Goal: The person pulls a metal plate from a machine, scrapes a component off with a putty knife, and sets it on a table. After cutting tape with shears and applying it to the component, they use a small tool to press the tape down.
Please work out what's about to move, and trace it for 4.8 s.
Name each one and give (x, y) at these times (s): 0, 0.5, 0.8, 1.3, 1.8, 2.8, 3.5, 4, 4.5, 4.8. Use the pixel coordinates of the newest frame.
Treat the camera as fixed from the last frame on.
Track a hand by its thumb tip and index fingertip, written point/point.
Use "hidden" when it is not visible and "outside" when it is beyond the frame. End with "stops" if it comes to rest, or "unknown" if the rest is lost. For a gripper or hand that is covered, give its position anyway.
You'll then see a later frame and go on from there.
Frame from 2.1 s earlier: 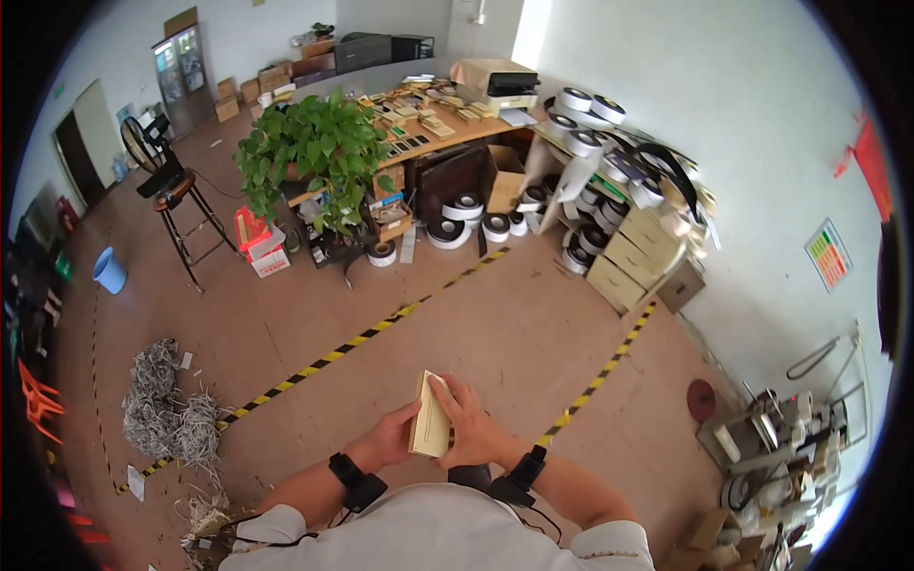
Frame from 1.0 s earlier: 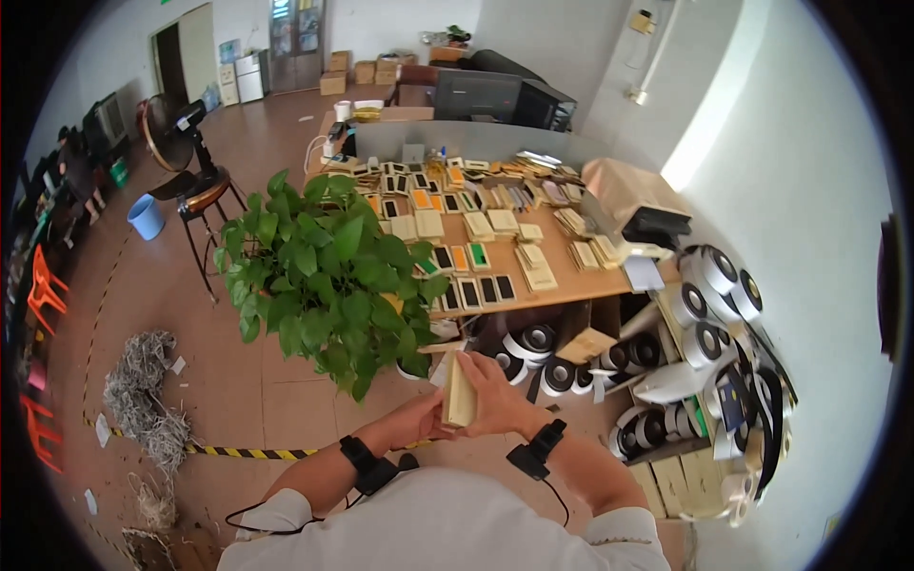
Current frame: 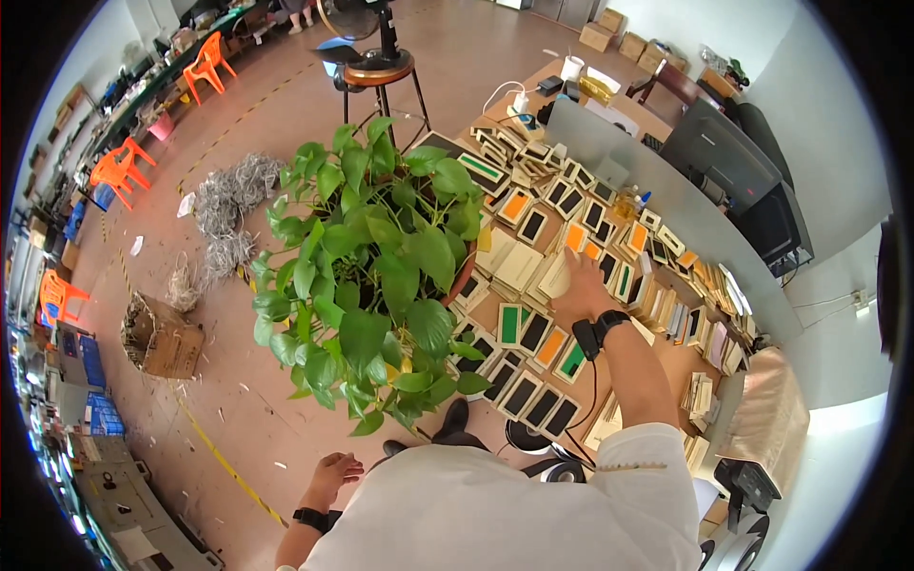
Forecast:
pair of wooden die boards with orange and brown pads: hidden hidden (513, 267) (536, 242) (277, 419) (136, 528) hidden hidden hidden hidden
left hand: (350, 453)/(355, 462) (354, 453)/(358, 461) (361, 473)/(364, 481) (357, 476)/(357, 482) (301, 479)/(307, 482) (145, 533)/(143, 514) (112, 539)/(107, 522) (107, 544)/(103, 531) (117, 556)/(115, 542) (123, 563)/(119, 548)
right hand: (553, 306)/(568, 247) (532, 295)/(548, 237) (516, 296)/(530, 241) (524, 271)/(546, 223) (296, 452)/(294, 345) (146, 526)/(130, 519) (77, 497)/(93, 515) unknown

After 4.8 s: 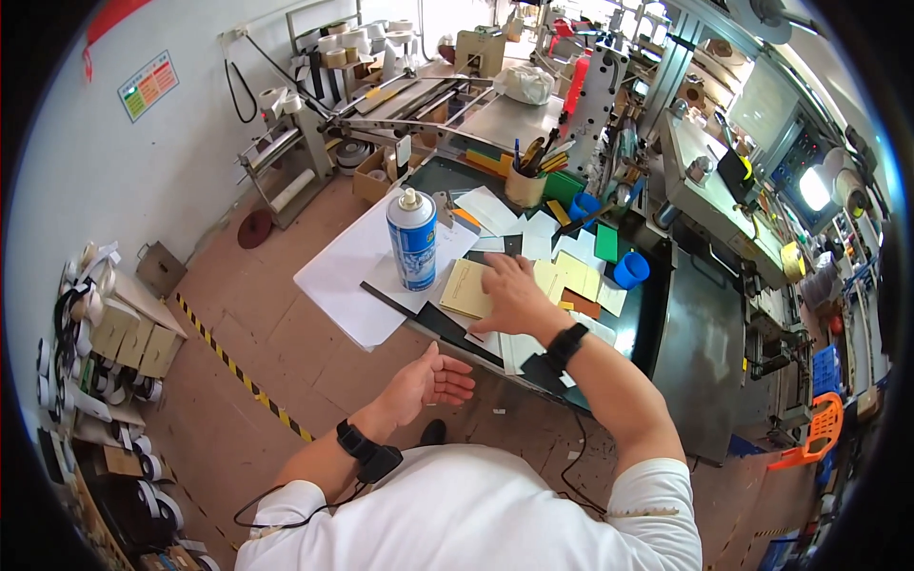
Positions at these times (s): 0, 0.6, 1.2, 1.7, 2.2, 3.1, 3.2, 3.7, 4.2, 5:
wooden die board with red and green pads: hidden (531, 303) (728, 352) (732, 354) (711, 347) (718, 364) stops
wooden die board with black pad: (467, 288) (545, 305) (716, 348) (651, 371) (620, 359) (620, 369) (627, 367) (630, 362) (610, 363) (595, 353)
left hand: (430, 342)/(465, 370) (473, 347)/(495, 375) (646, 406)/(641, 388) (648, 406)/(658, 329) (616, 395)/(630, 329) (610, 396)/(642, 336) (620, 396)/(649, 331) (625, 388)/(664, 329) (600, 394)/(635, 353) (568, 489)/(568, 478)
right hand: (479, 322)/(491, 282) (544, 348)/(558, 302) (699, 380)/(719, 357) (683, 405)/(702, 374) (701, 371)/(723, 334) (704, 389)/(748, 343) (702, 389)/(744, 342) (713, 380)/(748, 338) (699, 451)/(697, 448) (617, 552)/(612, 554)

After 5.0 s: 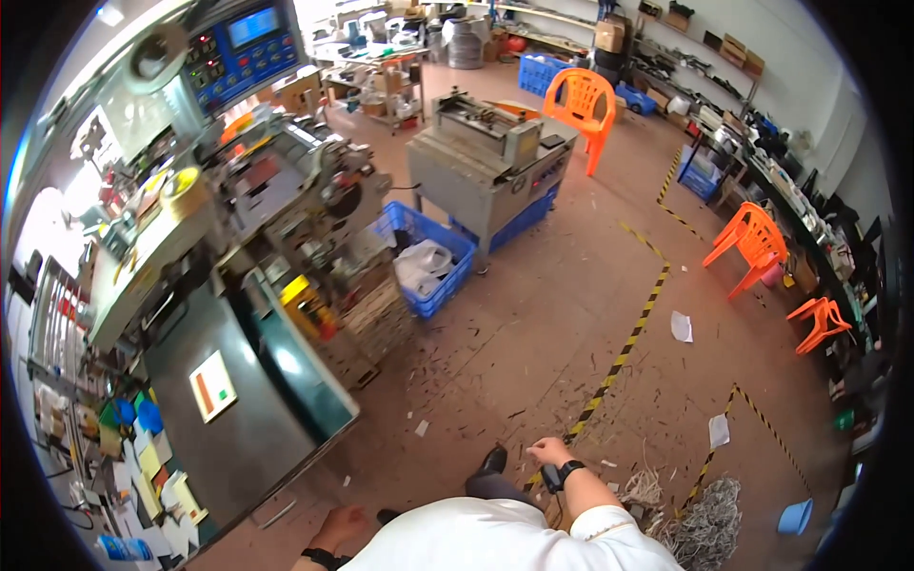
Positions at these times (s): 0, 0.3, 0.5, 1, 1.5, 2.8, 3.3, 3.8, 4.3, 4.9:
large black shears: hidden hidden hidden (498, 102) (498, 102) (498, 107) (494, 124) (494, 72) (555, 132) (527, 148)
left hand: (369, 520)/(366, 507) (410, 484)/(407, 484) (427, 445)/(425, 450) (450, 288)/(446, 294) (490, 237)/(484, 244) (563, 234)/(567, 242) (589, 222)/(591, 234) (543, 201)/(540, 212) (539, 153)/(533, 146) (501, 176)/(497, 179)
right hand: (528, 448)/(532, 450) (548, 432)/(551, 434) (563, 414)/(567, 417) (620, 346)/(620, 352) (625, 299)/(627, 308) (509, 131)/(503, 130) (501, 147)/(504, 147) (499, 85)/(503, 87) (535, 137)/(548, 141) (528, 180)/(530, 192)

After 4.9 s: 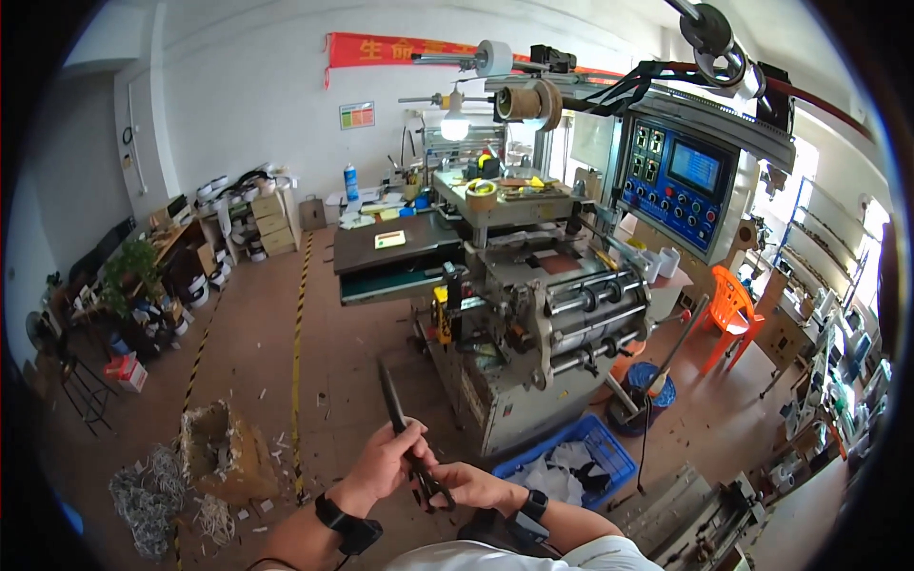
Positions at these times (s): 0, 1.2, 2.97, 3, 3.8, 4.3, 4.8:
large black shears: (410, 445) (678, 205) (620, 205) (620, 204) (635, 199) (617, 187) (608, 188)
left hand: (413, 424)/(423, 431) (555, 142)/(558, 142) (544, 179)/(544, 193) (543, 178)/(543, 192) (545, 156)/(552, 145) (552, 152)/(553, 152) (549, 158)/(548, 152)
right hand: (432, 497)/(416, 492) (657, 216)/(671, 207) (628, 234)/(633, 225) (628, 233)/(632, 224) (640, 224)/(643, 216) (631, 211)/(635, 200) (624, 209)/(628, 200)

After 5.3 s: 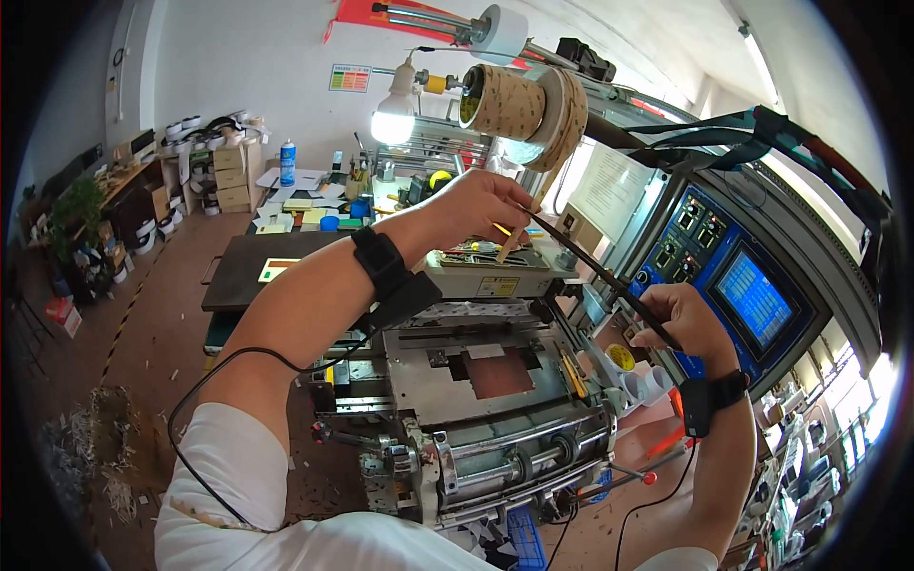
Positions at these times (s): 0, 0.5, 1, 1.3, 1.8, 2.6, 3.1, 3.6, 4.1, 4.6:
large black shears: (608, 278) (608, 281) (629, 269) (629, 250) (636, 239) (643, 240) (599, 384) (272, 472) (277, 352) (275, 337)
tan tape strip: (510, 241) (509, 239) (511, 245) (510, 246) (510, 248) (507, 249) (378, 344) (177, 399) (138, 386) (177, 294)
tan tape strip: hidden hidden (545, 190) (539, 191) (538, 187) (538, 191) (404, 274) (175, 353) (132, 349) (180, 264)
left hand: (526, 218)/(533, 211) (531, 205)/(533, 211) (535, 206)/(533, 217) (530, 207)/(530, 217) (531, 208)/(530, 218) (523, 207)/(524, 216) (384, 283)/(392, 308) (149, 347)/(181, 374) (113, 346)/(141, 364) (168, 259)/(187, 282)
right hand: (635, 343)/(642, 323) (627, 342)/(637, 325) (643, 334)/(654, 309) (646, 315)/(660, 291) (654, 301)/(663, 283) (657, 296)/(667, 279) (609, 461)/(621, 452) (284, 511)/(297, 514) (282, 369)/(292, 367) (284, 309)/(298, 303)

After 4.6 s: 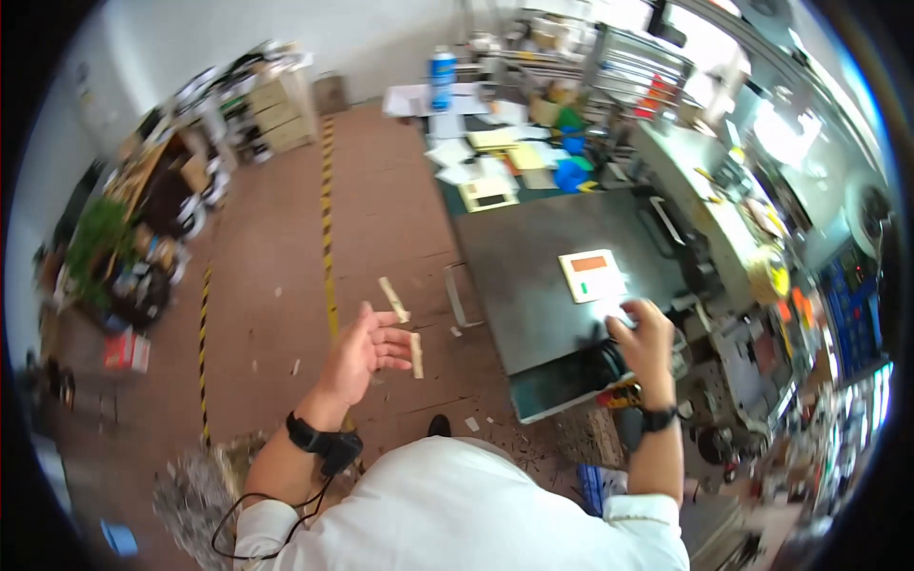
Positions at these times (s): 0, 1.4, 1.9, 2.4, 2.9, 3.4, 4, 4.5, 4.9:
wooden die board with red and green pads: (591, 276) (591, 276) (591, 276) (559, 267) (544, 244) (550, 265) stops
tan tape strip: (417, 355) (548, 275) (567, 287) (571, 284) (563, 288) (554, 293) stops
tan tape strip: (393, 300) (578, 230) (602, 233) (589, 218) (576, 205) (564, 255) (567, 265) stops
left hand: (369, 305)/(412, 321) (565, 211)/(574, 254) (585, 232)/(593, 261) (526, 291)/(557, 273) (529, 261)/(581, 231) (515, 292)/(571, 256) (523, 291)/(572, 264) stops
right hand: (607, 326)/(624, 314) (574, 286)/(576, 283) (587, 281)/(588, 282) (583, 289)/(577, 297) (570, 279)/(561, 291) (575, 285)/(566, 297) stops

